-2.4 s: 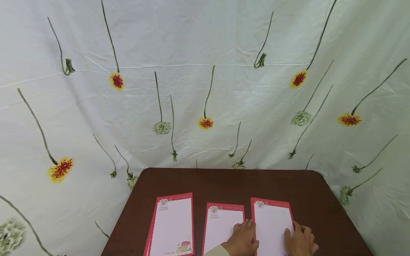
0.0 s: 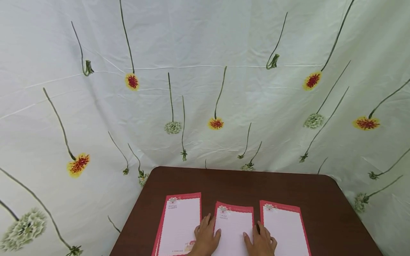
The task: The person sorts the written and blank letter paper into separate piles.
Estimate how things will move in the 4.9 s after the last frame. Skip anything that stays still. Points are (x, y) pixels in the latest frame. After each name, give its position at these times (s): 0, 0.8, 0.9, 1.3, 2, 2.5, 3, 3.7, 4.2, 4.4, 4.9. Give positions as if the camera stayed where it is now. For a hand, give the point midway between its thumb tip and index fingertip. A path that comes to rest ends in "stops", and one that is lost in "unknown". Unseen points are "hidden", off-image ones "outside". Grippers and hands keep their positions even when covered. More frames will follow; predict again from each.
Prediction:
red-bordered letter paper with writing: (233, 232) (224, 227) (221, 226) (204, 221) (186, 220) stops
left hand: (210, 223) (199, 212) (196, 211) (180, 206) (162, 208) (160, 209) (159, 215) (162, 214) (198, 217) (206, 222) (208, 224)
right hand: (241, 232) (234, 216) (230, 213) (212, 207) (192, 207) (192, 208) (192, 212) (198, 208) (229, 207) (239, 217) (241, 227)

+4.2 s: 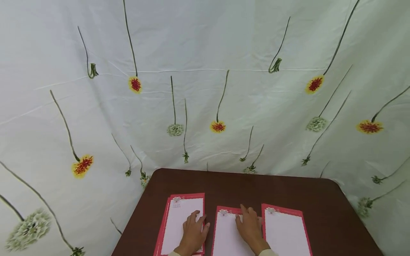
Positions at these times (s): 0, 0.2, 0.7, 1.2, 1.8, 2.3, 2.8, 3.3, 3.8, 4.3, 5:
blank red-bordered letter paper: (233, 235) (233, 235) (233, 235) (233, 235) (234, 236) (235, 234) (240, 232) (262, 228) (281, 233) (284, 236) (283, 237)
left hand: (200, 219) (207, 224) (209, 226) (211, 226) (211, 224) (212, 221) (216, 218) (236, 217) (253, 224) (258, 229) (259, 231)
right hand: (230, 210) (241, 220) (243, 231) (243, 230) (242, 230) (243, 227) (249, 223) (274, 217) (292, 225) (295, 232) (294, 234)

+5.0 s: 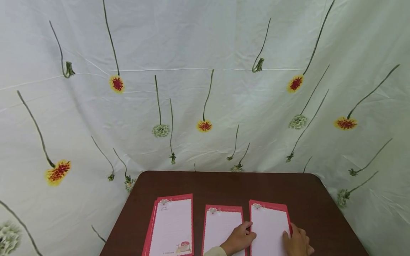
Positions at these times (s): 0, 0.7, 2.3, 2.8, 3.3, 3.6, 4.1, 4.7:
left hand: (246, 228) (224, 221) (201, 225) (201, 224) (198, 224) (199, 224) (198, 224) (203, 220)
right hand: (280, 229) (264, 221) (234, 230) (235, 230) (234, 231) (233, 229) (232, 225) (239, 220)

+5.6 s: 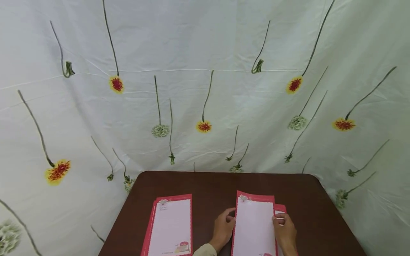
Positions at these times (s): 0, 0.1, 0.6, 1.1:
blank red-bordered letter paper: (255, 226) (258, 227) (267, 230) hidden
left hand: (228, 213) (230, 213) (238, 219) unknown
right hand: (266, 216) (269, 216) (277, 218) unknown

